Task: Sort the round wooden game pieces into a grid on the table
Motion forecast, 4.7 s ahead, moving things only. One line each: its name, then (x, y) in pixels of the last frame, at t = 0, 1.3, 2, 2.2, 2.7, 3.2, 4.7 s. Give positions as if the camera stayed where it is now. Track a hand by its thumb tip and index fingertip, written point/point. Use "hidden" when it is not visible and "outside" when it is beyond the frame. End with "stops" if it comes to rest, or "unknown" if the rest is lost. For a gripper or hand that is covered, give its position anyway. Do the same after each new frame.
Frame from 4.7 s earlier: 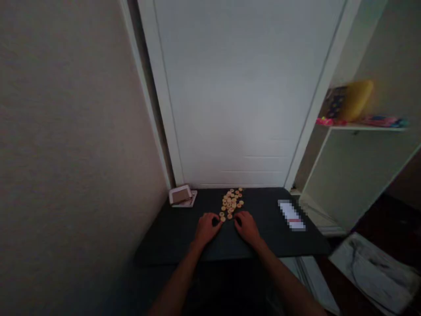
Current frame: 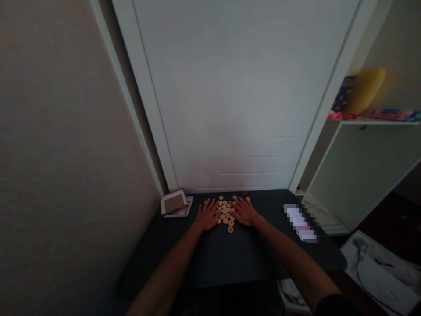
left hand: (221, 212)/(219, 203) (229, 215)/(226, 200) (230, 217)/(226, 201) (227, 222)/(222, 205) (225, 224)/(221, 211) (218, 228)/(216, 216) (219, 231)/(219, 224)
right hand: (232, 212)/(230, 202) (237, 217)/(238, 200) (234, 216)/(236, 199) (235, 223)/(238, 204) (243, 218)/(243, 210) (248, 223)/(247, 212) (243, 230)/(242, 225)

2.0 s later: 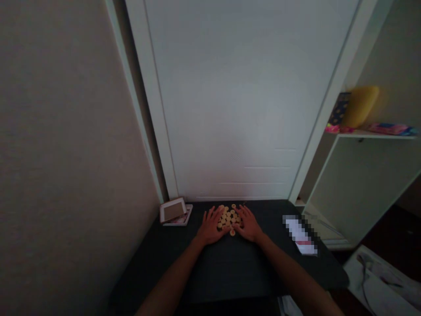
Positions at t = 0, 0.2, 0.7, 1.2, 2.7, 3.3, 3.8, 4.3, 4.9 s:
round wooden game piece: hidden hidden hidden hidden (241, 237) (249, 232) (251, 230) (254, 234) (259, 231)
left hand: (229, 228)/(225, 211) (227, 233)/(222, 216) (224, 235)/(221, 221) (218, 239)/(215, 226) (218, 243)/(218, 235) (218, 242)/(218, 235) unknown
right hand: (234, 227)/(236, 209) (234, 234)/(238, 215) (243, 230)/(243, 221) (247, 234)/(247, 223) (242, 242)/(241, 236) (251, 236)/(246, 231) (251, 235)/(249, 227) (254, 236)/(254, 234) (260, 231)/(258, 228)

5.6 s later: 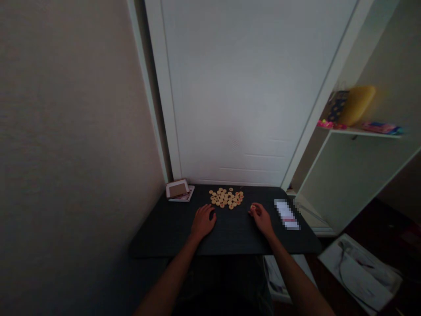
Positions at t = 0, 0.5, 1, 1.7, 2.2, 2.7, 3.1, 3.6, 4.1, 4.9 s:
round wooden game piece: (253, 208) (239, 213) stops
left hand: (215, 215)/(216, 211) (236, 221)/(238, 211) stops
right hand: (253, 208)/(252, 205) (241, 214)/(241, 213) stops

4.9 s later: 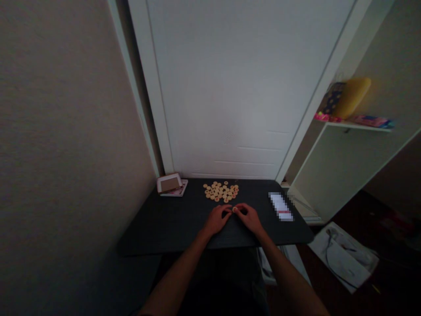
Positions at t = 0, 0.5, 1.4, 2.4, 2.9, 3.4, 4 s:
round wooden game piece: (234, 210) (250, 204) stops
right hand: (236, 210)/(235, 208) (250, 203)/(251, 204) (251, 205)/(250, 203) (233, 210)/(230, 206) (234, 215)/(227, 209) stops

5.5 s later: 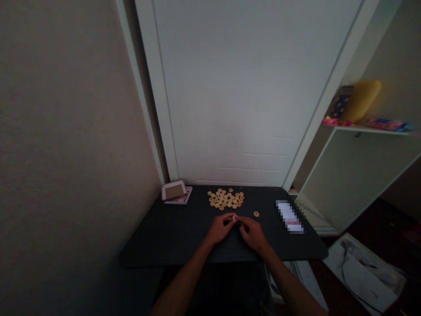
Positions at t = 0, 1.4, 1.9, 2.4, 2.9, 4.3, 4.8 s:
round wooden game piece: (234, 218) (257, 220) (259, 219) stops
left hand: (236, 221)/(237, 215) (237, 223)/(238, 222) (238, 222)/(238, 223) (237, 219)/(238, 224) (231, 214)/(236, 223) (231, 222)/(232, 219) (231, 222)/(231, 221)
right hand: (243, 227)/(235, 218) (258, 219)/(259, 221) (264, 217)/(261, 215) (260, 216)/(257, 212) (261, 214)/(257, 211) (234, 221)/(231, 220) (232, 223)/(230, 219)

